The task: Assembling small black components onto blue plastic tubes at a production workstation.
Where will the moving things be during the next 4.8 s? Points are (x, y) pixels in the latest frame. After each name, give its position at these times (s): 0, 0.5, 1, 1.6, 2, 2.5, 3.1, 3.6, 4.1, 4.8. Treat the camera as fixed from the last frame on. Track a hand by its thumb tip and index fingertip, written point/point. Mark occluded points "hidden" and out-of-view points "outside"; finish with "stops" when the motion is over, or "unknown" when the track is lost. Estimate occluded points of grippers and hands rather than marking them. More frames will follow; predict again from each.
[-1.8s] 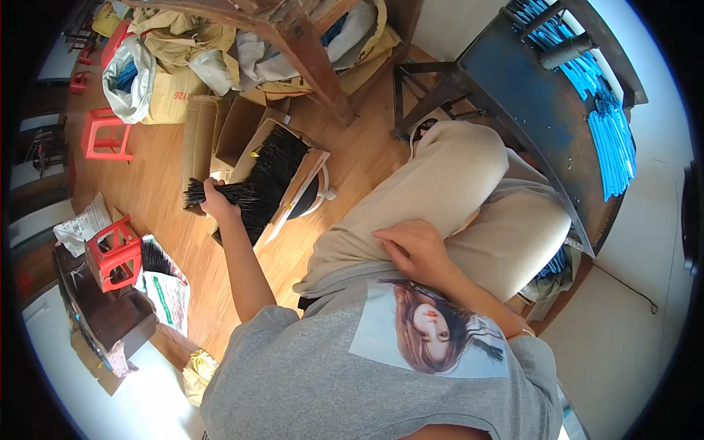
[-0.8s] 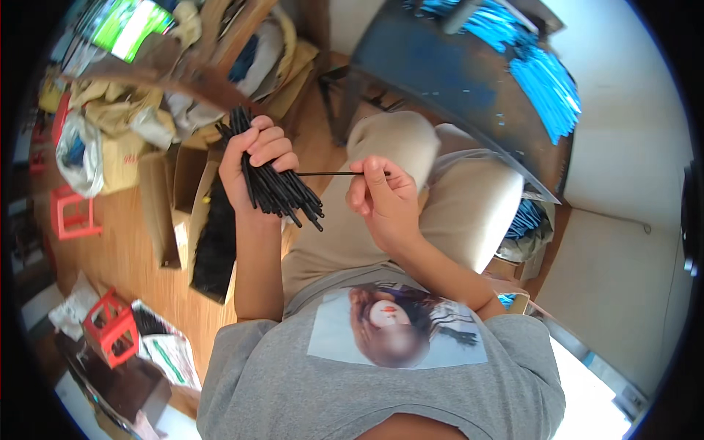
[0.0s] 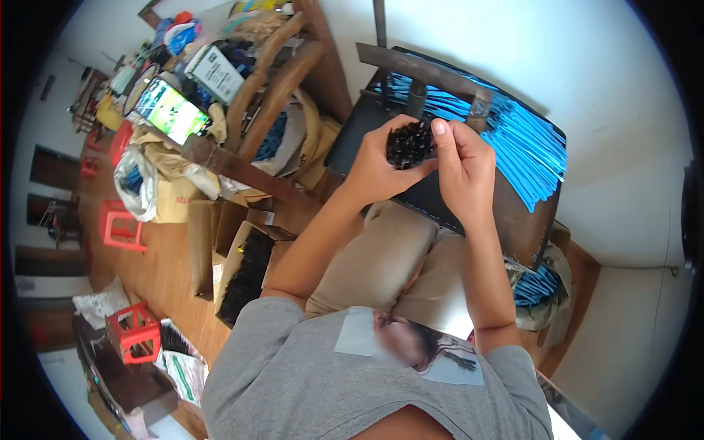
bundle of black plastic sticks: (410, 144) (412, 145) (427, 152) (421, 136) stops
left hand: (439, 163)/(425, 135) (432, 159)/(426, 129) (429, 171)/(426, 140) (414, 183)/(434, 129) (407, 170)/(410, 159) (427, 176)/(425, 157) (432, 190)/(431, 175) (398, 185)/(417, 144) (391, 159)/(404, 122) (410, 154)/(405, 150)
right hand: (432, 123)/(434, 144) (425, 129)/(436, 102) (483, 170)/(490, 151) (504, 179)/(507, 157) (506, 180)/(503, 159) (506, 179)/(505, 163) (505, 195)/(510, 185) (497, 196)/(500, 181) (498, 198)/(503, 191) (505, 202)/(507, 188)

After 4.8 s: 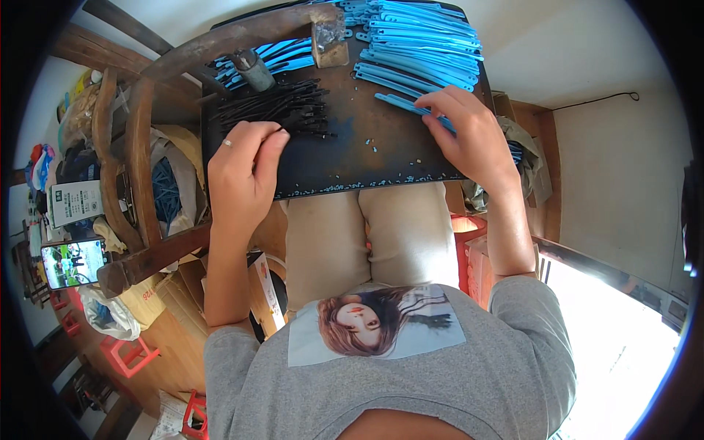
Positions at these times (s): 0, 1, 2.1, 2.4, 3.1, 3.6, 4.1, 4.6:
black plastic stick: hidden (310, 78) (328, 66) (328, 74) (459, 123) (522, 162) (524, 107) hidden
black plastic stick: hidden hidden hidden hidden hidden hidden (273, 162) (311, 112)
blue plastic strip: (416, 107) (463, 109) (384, 84) (359, 78) (477, 137) (520, 146) (521, 121) (412, 140)
blue plastic strip: hidden (426, 116) (426, 116) (426, 116) (426, 116) (440, 129) (463, 120) (391, 101)
left hand: (287, 135)/(279, 134) (319, 85)/(322, 79) (330, 83)/(332, 64) (332, 90)/(333, 74) (268, 165)/(270, 146) (263, 161)/(272, 144) (253, 174)/(269, 152) (310, 128)/(304, 107)
right hand: (430, 117)/(424, 101) (473, 122)/(478, 108) (351, 75)/(350, 59) (345, 88)/(347, 68) (467, 144)/(469, 127) (492, 153)/(486, 144) (470, 119)/(467, 113) (374, 111)/(370, 93)

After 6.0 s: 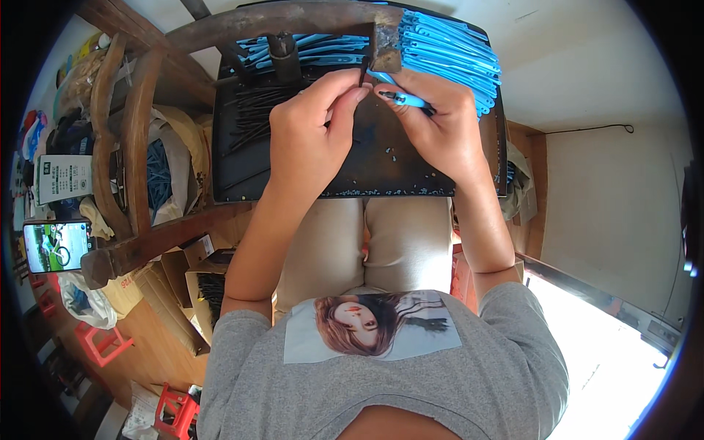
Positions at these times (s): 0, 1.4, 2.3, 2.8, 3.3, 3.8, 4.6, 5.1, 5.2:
black plastic stick: (363, 73) (434, 101) hidden hidden hidden hidden hidden hidden hidden
black plastic stick: hidden hidden (297, 131) (355, 75) (362, 66) (366, 58) (363, 73) (406, 113) (395, 122)
blue plastic strip: (405, 100) (456, 147) (434, 115) (428, 138) (426, 128) (435, 107) (432, 110) (449, 166) (440, 174)
blue plastic strip: (382, 77) (441, 116) (432, 106) (423, 126) (422, 114) (430, 92) (427, 94) (443, 146) (435, 154)
blue plastic strip: hidden hidden (406, 100) (390, 92) (387, 80) (391, 66) (391, 69) (423, 128) (416, 137)
left hand: (360, 87)/(362, 74) (363, 137)/(366, 127) (284, 149)/(292, 132) (355, 85)/(350, 77) (359, 83)/(359, 74) (364, 75)/(362, 66) (363, 76)/(360, 63) (395, 156)/(398, 143) (401, 168)/(407, 157)
right hand: (390, 97)/(382, 75) (415, 115)/(430, 118) (430, 122)/(430, 103) (421, 122)/(394, 84) (415, 108)/(394, 72) (444, 108)/(403, 57) (439, 107)/(401, 61) (404, 137)/(406, 122) (408, 141)/(412, 142)

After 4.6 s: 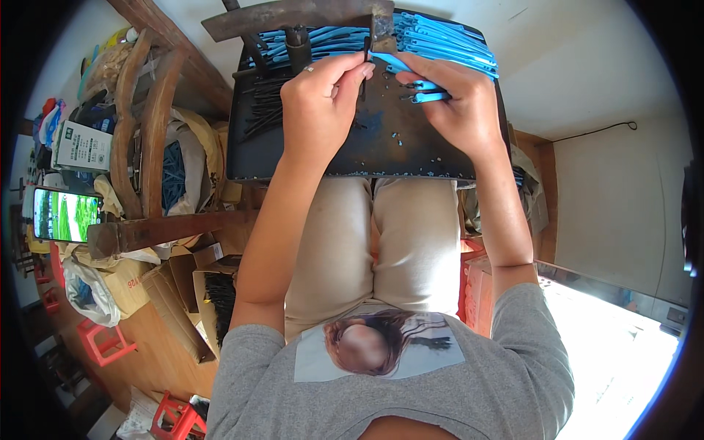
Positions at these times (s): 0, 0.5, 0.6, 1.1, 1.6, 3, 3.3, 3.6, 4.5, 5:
black plastic stick: (365, 64) (404, 94) (395, 102) hidden hidden hidden hidden hidden hidden hidden
black plastic stick: hidden hidden hidden hidden hidden (355, 66) (360, 66) (365, 59) (380, 80) hidden
blue plastic strip: (430, 97) (448, 140) (440, 149) hidden hidden hidden hidden hidden hidden hidden
blue plastic strip: (426, 85) (443, 125) (436, 132) hidden hidden hidden hidden hidden hidden hidden
blue plastic strip: (391, 62) (421, 106) (415, 115) hidden hidden hidden hidden hidden hidden hidden
blue plastic strip: hidden hidden hidden hidden (411, 84) (395, 74) (393, 73) (393, 73) (389, 82) hidden
left hand: (365, 67)/(362, 55) (398, 138)/(400, 124) (404, 151)/(409, 139) (295, 118)/(297, 105) (292, 106)/(294, 95) (354, 73)/(353, 62) (357, 73)/(360, 62) (358, 72)/(361, 61) (366, 95)/(367, 85) (301, 126)/(306, 109)
right hand: (437, 95)/(399, 52) (404, 115)/(405, 101) (408, 119)/(411, 120) (450, 106)/(436, 81) (443, 106)/(438, 86) (434, 110)/(395, 64) (434, 106)/(396, 61) (426, 101)/(396, 61) (386, 99)/(385, 76) (460, 114)/(444, 88)

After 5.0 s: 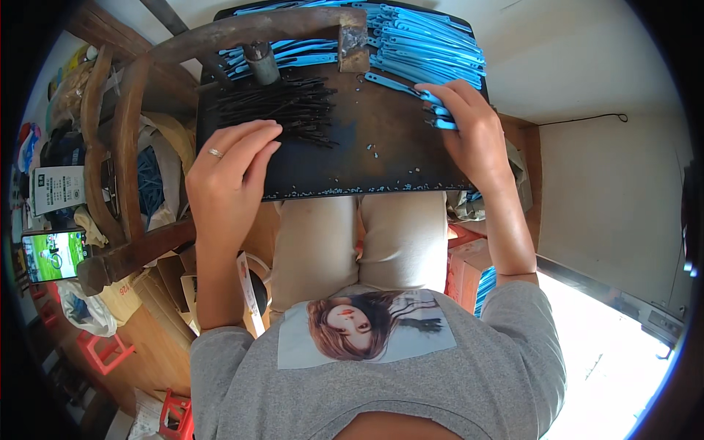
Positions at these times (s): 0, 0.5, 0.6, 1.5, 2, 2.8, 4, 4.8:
blue plastic strip: (398, 86) (406, 96) (411, 101) (421, 110) (358, 76) (366, 82) hidden hidden
left hand: (271, 143)/(275, 127) (265, 140)/(271, 125) (265, 140)/(272, 127) (340, 94)/(331, 84) (336, 86)/(327, 78) (342, 89)/(335, 78) (261, 139)/(266, 121) (339, 91)/(335, 77)
right hand: (443, 116)/(427, 91) (458, 124)/(460, 113) (459, 129)/(462, 117) (425, 117)/(416, 98) (388, 100)/(372, 64) (383, 104)/(372, 71) (424, 93)/(410, 66) (425, 100)/(409, 68)

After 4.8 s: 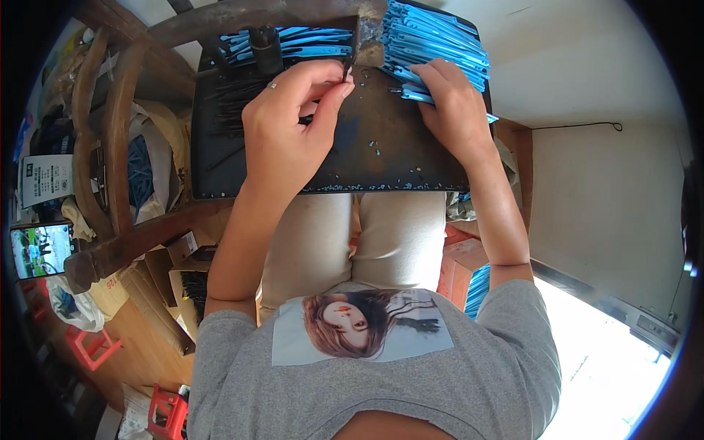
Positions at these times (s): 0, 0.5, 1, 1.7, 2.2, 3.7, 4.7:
black plastic stick: (348, 73) (339, 64) (336, 54) (346, 53) (345, 55) hidden hidden
left hand: (345, 85)/(342, 70) (339, 80)/(339, 67) (336, 74)/(340, 60) (343, 74)/(347, 58) (342, 74)/(346, 58) (258, 151)/(260, 136) (251, 152)/(261, 139)
right hand: (427, 99)/(414, 66) (427, 92)/(413, 61) (421, 87)/(410, 60) (412, 86)/(413, 60) (420, 93)/(399, 63) (472, 109)/(462, 120) (419, 100)/(419, 75)

